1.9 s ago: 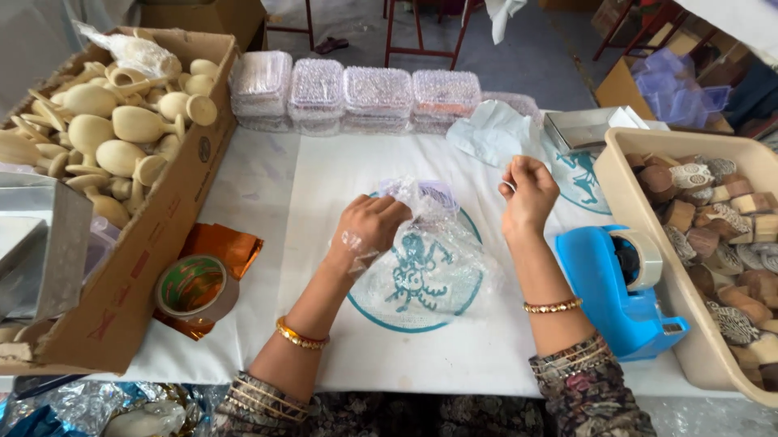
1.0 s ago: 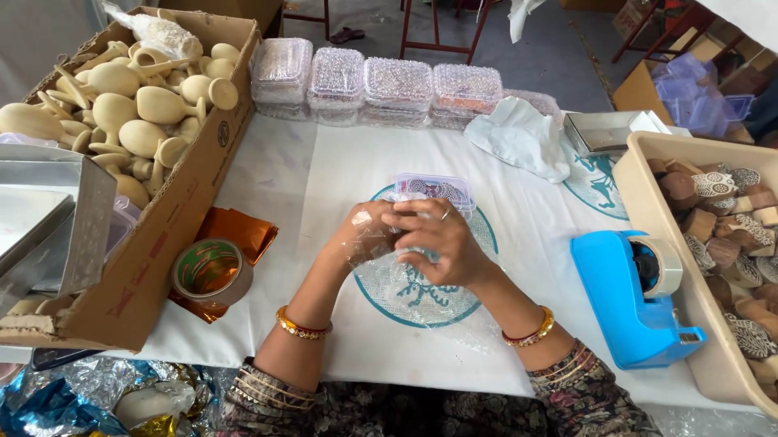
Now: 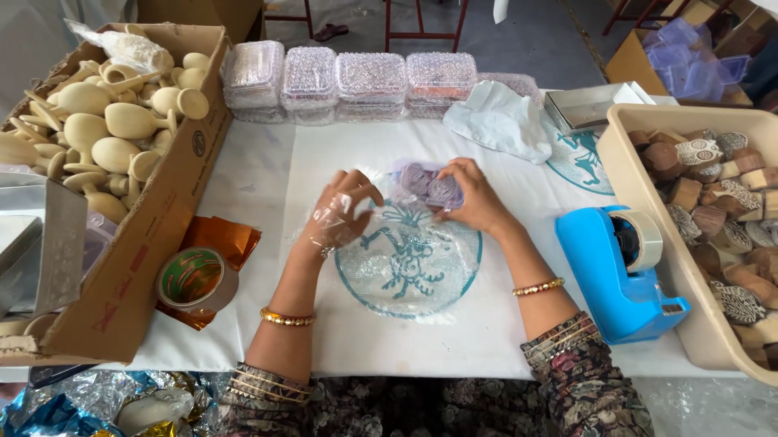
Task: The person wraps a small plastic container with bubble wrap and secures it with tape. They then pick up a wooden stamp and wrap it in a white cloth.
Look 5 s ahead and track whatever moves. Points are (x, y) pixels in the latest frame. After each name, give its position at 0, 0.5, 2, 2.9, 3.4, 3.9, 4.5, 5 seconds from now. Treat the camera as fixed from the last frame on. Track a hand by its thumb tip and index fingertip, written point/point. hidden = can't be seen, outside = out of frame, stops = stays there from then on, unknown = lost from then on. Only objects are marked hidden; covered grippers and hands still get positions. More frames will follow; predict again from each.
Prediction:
small lilac plastic container: (429, 186) (482, 160) stops
clear bubble wrap sheet: (395, 249) (394, 253) (390, 191) (390, 203) (392, 222) (393, 228) (392, 222) (393, 218)
left hand: (355, 206)/(371, 195) (371, 212)/(358, 212) (420, 278)/(438, 234) (380, 232)/(383, 224) (373, 273)/(382, 205) (372, 284)/(381, 207) (390, 268)/(381, 205) (388, 268)/(386, 210)
right hand: (435, 224)/(442, 180) (454, 188)/(457, 161) (459, 184)/(454, 176) (400, 252)/(389, 210) (402, 263)/(388, 213) (410, 268)/(391, 213) (399, 254)/(396, 201) (404, 261)/(400, 234)

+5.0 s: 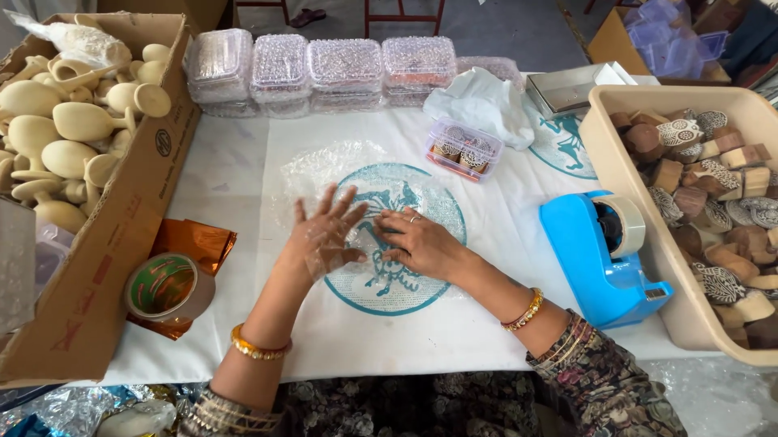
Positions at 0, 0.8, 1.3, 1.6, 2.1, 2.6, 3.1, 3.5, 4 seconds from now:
small lilac plastic container: (463, 149) (463, 149) (463, 149) (463, 149) (463, 149) (456, 150) (460, 145) (448, 112) (363, 255)
left hand: (366, 268)/(362, 207) (379, 220)/(387, 217) (384, 250)/(387, 207) (388, 251)/(386, 206) (388, 250)/(373, 191) (389, 242)/(379, 196) (390, 243)/(381, 200) (389, 244)/(382, 202) (338, 195)/(350, 168)
right hand: (382, 259)/(377, 232) (387, 269)/(373, 234) (404, 268)/(399, 210) (403, 263)/(403, 209) (401, 241)/(403, 201) (449, 185)/(447, 138) (466, 169)/(464, 133) (464, 141)/(471, 99) (378, 230)/(357, 223)

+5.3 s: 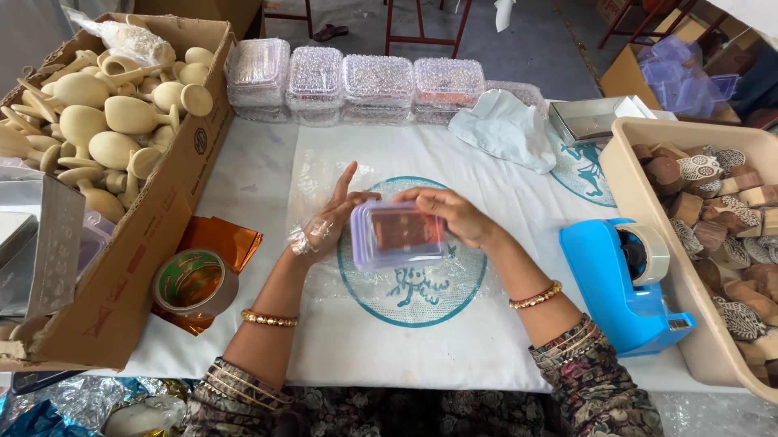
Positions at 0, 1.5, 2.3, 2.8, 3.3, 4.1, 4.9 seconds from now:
small lilac plastic container: (400, 234) (392, 220) (396, 218) (394, 216) (395, 217) (393, 217) (390, 222)
clear bubble wrap sheet: (393, 237) (393, 237) (393, 237) (393, 229) (392, 228) (383, 209) (386, 214)
left hand: (364, 207)/(355, 164) (377, 216)/(362, 169) (401, 255)/(400, 200) (392, 255)/(399, 195) (391, 255)/(400, 196) (368, 226)/(368, 210) (360, 211)/(359, 204)
right hand: (419, 196)/(396, 199) (406, 191)/(394, 198) (434, 203)/(432, 201) (404, 289)/(399, 261) (407, 271)/(397, 269) (401, 243)/(407, 202) (419, 215)/(422, 217)

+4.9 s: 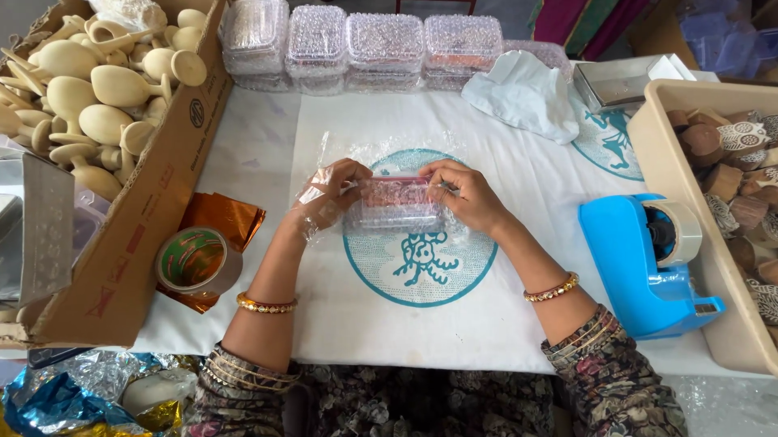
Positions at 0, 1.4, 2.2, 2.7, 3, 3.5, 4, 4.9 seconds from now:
left hand: (365, 190)/(364, 182) (404, 205)/(396, 161) (403, 208)/(399, 181) (387, 201)/(396, 186) (383, 188)/(387, 183) (376, 199)/(385, 198) (372, 209)/(383, 186) (395, 243)/(404, 202)
right hand: (427, 193)/(431, 195) (399, 178)/(404, 171) (414, 215)/(407, 182) (420, 207)/(409, 189) (429, 199)/(419, 201) (426, 196)/(427, 169) (431, 196)/(425, 201) (416, 208)/(424, 206)

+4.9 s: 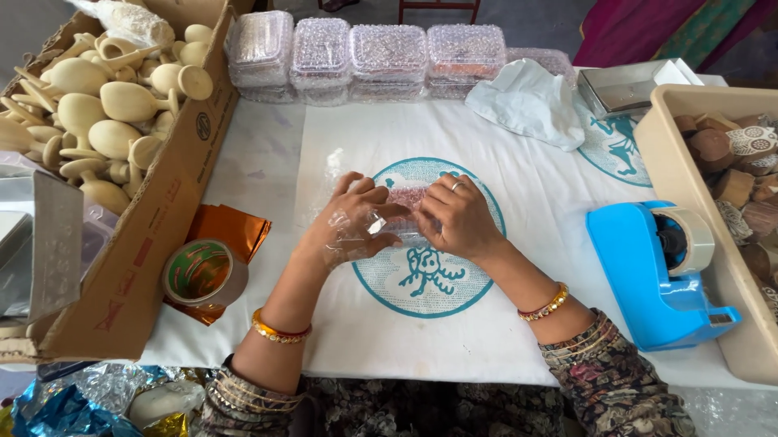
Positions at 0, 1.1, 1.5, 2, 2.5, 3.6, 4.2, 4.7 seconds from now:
left hand: (399, 250)/(408, 209) (398, 249)/(397, 220) (398, 248)/(400, 211) (395, 248)/(398, 212) (403, 237)/(400, 214) (446, 213)/(451, 194) (456, 185)/(451, 183) (467, 212)/(461, 211)
right hand: (420, 215)/(428, 213) (414, 211)/(413, 207) (410, 222)/(409, 216) (411, 254)/(407, 225) (451, 212)/(447, 182) (469, 238)/(473, 225) (470, 197)/(470, 181) (476, 189)/(469, 176)

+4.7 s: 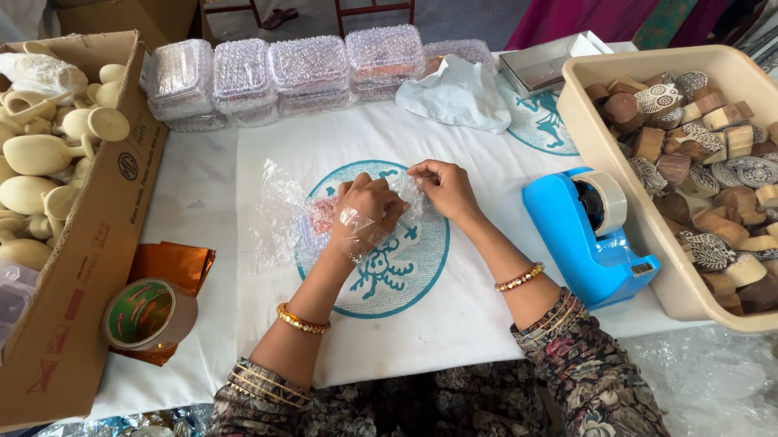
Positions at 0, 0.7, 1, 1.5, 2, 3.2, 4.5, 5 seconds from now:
left hand: (405, 208)/(399, 207) (394, 216)/(400, 181) (391, 210)/(402, 175) (390, 215)/(399, 166) (368, 178)/(375, 154) (355, 214)/(364, 201) (338, 228)/(343, 224) (340, 229)/(341, 223)
right hand: (418, 184)/(410, 172) (399, 215)/(404, 190) (400, 201)/(410, 187) (405, 194)/(402, 174) (391, 197)/(387, 180) (387, 203)/(385, 188) (363, 223)/(357, 203) (362, 237)/(362, 208)

